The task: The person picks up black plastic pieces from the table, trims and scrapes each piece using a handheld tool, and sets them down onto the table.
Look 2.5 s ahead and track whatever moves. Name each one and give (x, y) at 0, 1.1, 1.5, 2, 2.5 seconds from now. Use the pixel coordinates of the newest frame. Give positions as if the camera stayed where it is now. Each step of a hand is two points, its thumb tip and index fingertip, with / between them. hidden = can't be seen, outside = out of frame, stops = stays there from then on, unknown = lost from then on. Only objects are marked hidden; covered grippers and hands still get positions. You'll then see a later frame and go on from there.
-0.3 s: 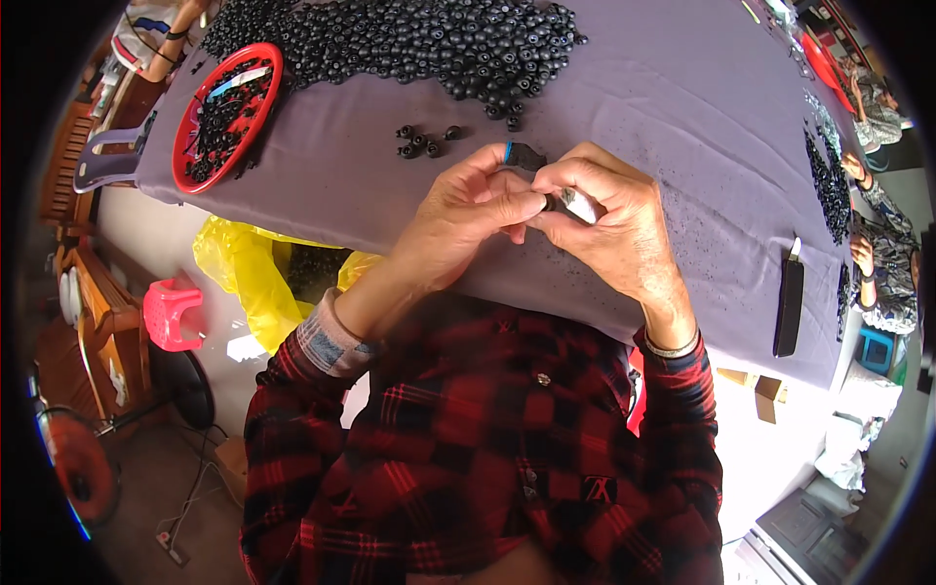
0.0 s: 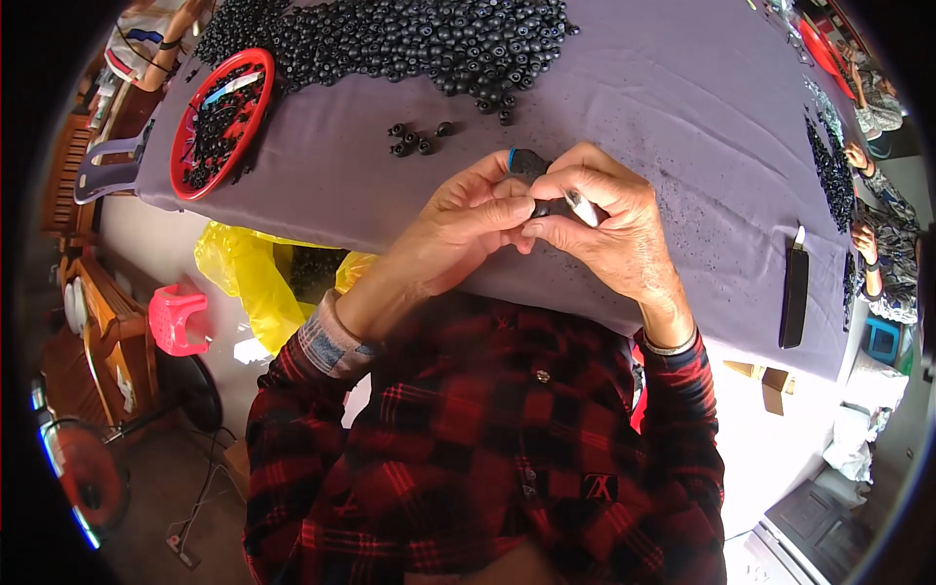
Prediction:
small trimming knife with blue handle: (582, 208) (554, 215) (559, 222) (566, 232) (522, 102)
round black plastic piece: (540, 209) (528, 197) (529, 210) (531, 226) hidden
left hand: (527, 199)/(540, 170) (515, 185)/(521, 170) (529, 216)/(542, 186) (521, 218)/(530, 190) (437, 156)/(420, 141)
right hand: (528, 226)/(536, 194) (540, 223)/(542, 197) (562, 187)/(567, 175) (523, 237)/(532, 222) (503, 119)/(532, 113)

